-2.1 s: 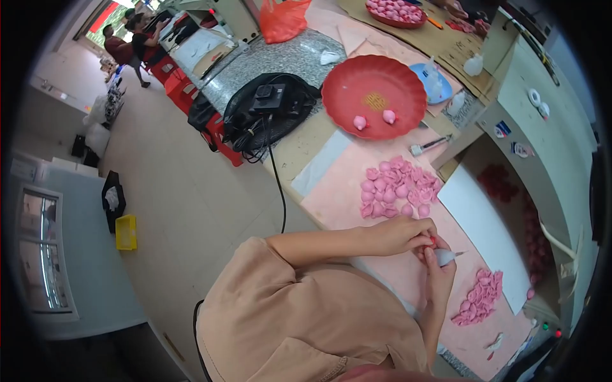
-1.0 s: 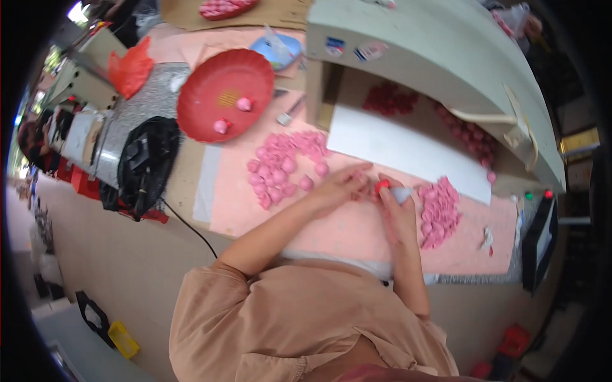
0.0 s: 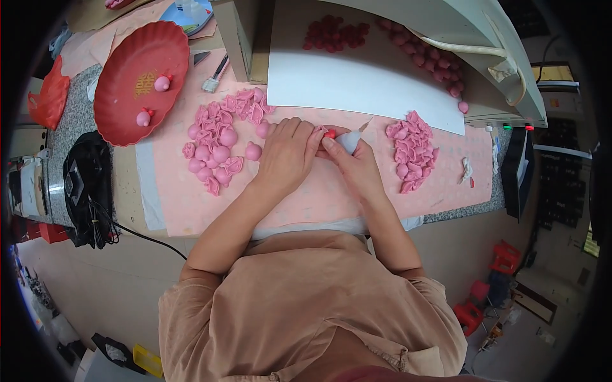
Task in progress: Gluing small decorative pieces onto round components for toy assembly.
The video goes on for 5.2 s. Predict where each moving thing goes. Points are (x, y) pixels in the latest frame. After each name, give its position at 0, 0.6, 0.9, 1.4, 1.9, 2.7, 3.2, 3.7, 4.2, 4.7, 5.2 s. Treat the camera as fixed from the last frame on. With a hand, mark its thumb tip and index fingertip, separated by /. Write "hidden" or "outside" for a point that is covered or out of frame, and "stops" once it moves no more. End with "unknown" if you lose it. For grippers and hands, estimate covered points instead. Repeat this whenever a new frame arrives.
small translucent glue bottle: (349, 141) (348, 142) (345, 142) (343, 146) (345, 110) (370, 119) (353, 116) (348, 119) stops
red toy feet piece: (330, 135) (330, 136) (328, 135) (316, 125) (289, 110) (291, 121) stops
pink ruffled toy piece: (318, 131) (321, 132) (320, 132) (311, 116) (293, 99) (301, 121) stops
left hand: (320, 134)/(310, 134) (320, 134)/(310, 138) (320, 137)/(312, 138) (307, 126)/(312, 107) (268, 104)/(288, 91) (281, 115)/(301, 111) (279, 110)/(296, 112) stops
right hand: (329, 139)/(322, 131) (330, 142)/(323, 136) (327, 141)/(319, 135) (335, 138)/(322, 130) (329, 116)/(332, 108) (386, 122)/(369, 115) (346, 114)/(355, 110) (338, 117)/(348, 113) (336, 117)/(344, 113) stops

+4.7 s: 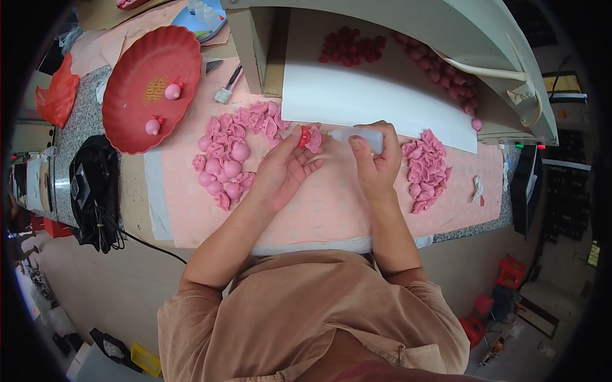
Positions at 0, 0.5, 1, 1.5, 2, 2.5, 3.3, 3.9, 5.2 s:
pink ruffled toy piece: (314, 139) (314, 139) (313, 139) (312, 136) (316, 137) (319, 128) (314, 126) (313, 124) (310, 121)
left hand: (295, 128)/(311, 130) (294, 128)/(312, 131) (294, 128)/(311, 132) (292, 126)/(311, 128) (297, 135)/(312, 127) (302, 135)/(314, 118) (305, 140)/(308, 116) (303, 139)/(306, 114) (298, 134)/(302, 113)

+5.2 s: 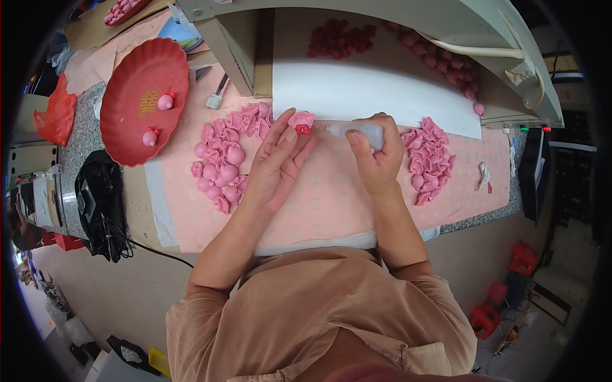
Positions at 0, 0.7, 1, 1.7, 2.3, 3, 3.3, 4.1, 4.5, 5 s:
small translucent glue bottle: (361, 134) (360, 124) (359, 124) (360, 123) (415, 148) (421, 155) (358, 169) (365, 176) (367, 172) (361, 164)
red toy feet piece: (303, 129) (304, 135) (305, 135) (299, 136) (294, 137) (303, 138) (296, 132) (293, 134) (276, 122) (266, 116)
pink ruffled toy piece: (301, 119) (310, 128) (311, 128) (305, 128) (300, 127) (308, 129) (302, 123) (299, 126) (286, 115) (277, 110)
round pink toy head: hidden hidden hidden hidden hidden hidden (341, 162) (339, 169) (343, 161) (286, 163)
left hand: (290, 134)/(294, 112) (289, 133)/(305, 119) (291, 133)/(305, 119) unknown
right hand: (344, 133)/(356, 125) (352, 121)/(358, 119) (351, 121)/(358, 119) (352, 120)/(359, 118) (404, 152)/(417, 142) (412, 153)/(422, 141) (352, 172)/(354, 153) (351, 173)/(352, 155) (353, 171)/(350, 153) (340, 166)/(338, 149)

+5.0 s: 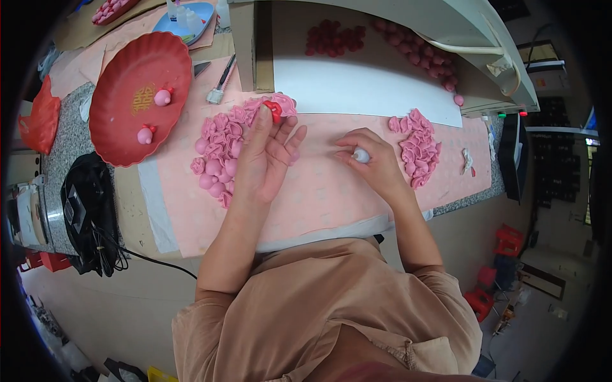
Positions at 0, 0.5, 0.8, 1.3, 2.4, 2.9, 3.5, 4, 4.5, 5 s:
small translucent glue bottle: (361, 155) (312, 174) (353, 141) (336, 161) (336, 129) (344, 126) (325, 133) (329, 133) (329, 138) (340, 131)
red toy feet piece: (273, 111) (250, 120) (241, 97) (258, 116) (292, 121) (292, 121) (281, 134) (283, 131) (284, 129) (305, 121)
pink ruffled toy piece: (283, 104) (260, 112) (252, 89) (267, 109) (297, 116) (299, 119) (288, 129) (294, 130) (291, 129) (315, 121)
round pink toy head: (294, 156) (297, 166) (312, 137) (316, 152) (298, 115) (307, 118) (296, 124) (301, 125) (298, 126) (316, 121)
left hand: (260, 113)/(276, 108) (238, 122)/(251, 114) (229, 101)/(244, 95) (243, 119)/(259, 111) (282, 120)/(295, 107) (297, 127)/(298, 106) (287, 139)/(285, 122) (291, 137)/(291, 125) (290, 131)/(283, 112) (304, 133)/(300, 113)
right hand: (341, 158)/(339, 142) (311, 178)/(297, 157) (334, 147)/(326, 128) (332, 164)/(318, 144) (313, 132)/(300, 104) (311, 136)/(308, 109) (316, 129)/(308, 110) (319, 128)/(316, 114) (302, 136)/(300, 119) (314, 130)/(308, 107)

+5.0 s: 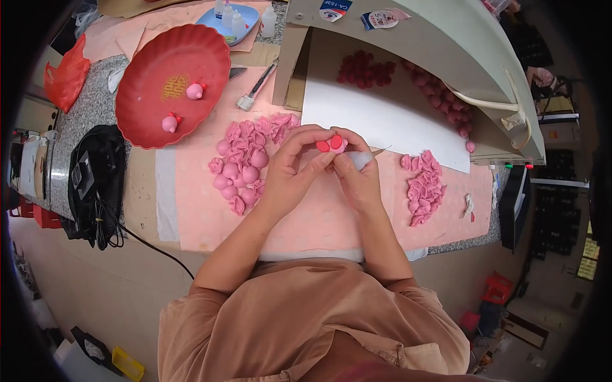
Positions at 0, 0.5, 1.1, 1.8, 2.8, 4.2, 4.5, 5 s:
left hand: (326, 156)/(326, 136) (328, 160)/(326, 143) (318, 145)/(322, 134) (318, 156)/(319, 146) (318, 156)/(319, 146) (319, 155)/(322, 135) (321, 156)/(321, 135) (316, 156)/(321, 135)
right hand: (335, 154)/(334, 131) (341, 160)/(335, 137) (345, 147)/(336, 136) (337, 156)/(329, 146) (337, 156)/(330, 145) (338, 156)/(340, 138) (332, 159)/(338, 138) (345, 158)/(344, 138)

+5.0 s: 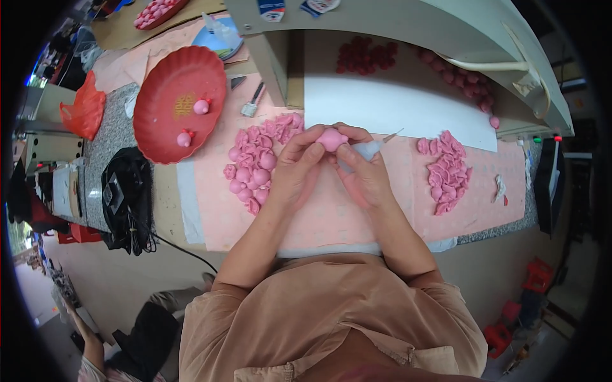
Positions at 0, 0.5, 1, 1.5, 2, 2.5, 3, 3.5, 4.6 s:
small translucent glue bottle: (363, 151) (352, 150) (383, 163) (415, 190) (410, 179) (383, 193) (408, 178) (399, 166) (379, 163)
pink ruffled toy piece: (331, 143) (323, 143) (173, 127) stops
round pink toy head: (332, 138) (323, 138) (174, 127) stops
red toy feet piece: hidden hidden hidden (338, 68) (398, 174) (394, 174) (391, 175) (374, 156) (356, 156)
left hand: (315, 149)/(317, 128) (314, 145)/(318, 131) (188, 119)/(178, 116) (340, 73)/(339, 62) (385, 175)/(391, 163) (349, 204)/(366, 199) (297, 136)/(297, 127) (341, 149)/(344, 158) (343, 154)/(351, 151)
right hand: (344, 148)/(342, 126) (340, 148)/(337, 130) (382, 145)/(368, 133) (400, 189)/(410, 180) (409, 166)/(395, 169) (376, 189)/(362, 189) (393, 176)/(385, 165) (374, 165)/(373, 150) (356, 165)/(352, 145)

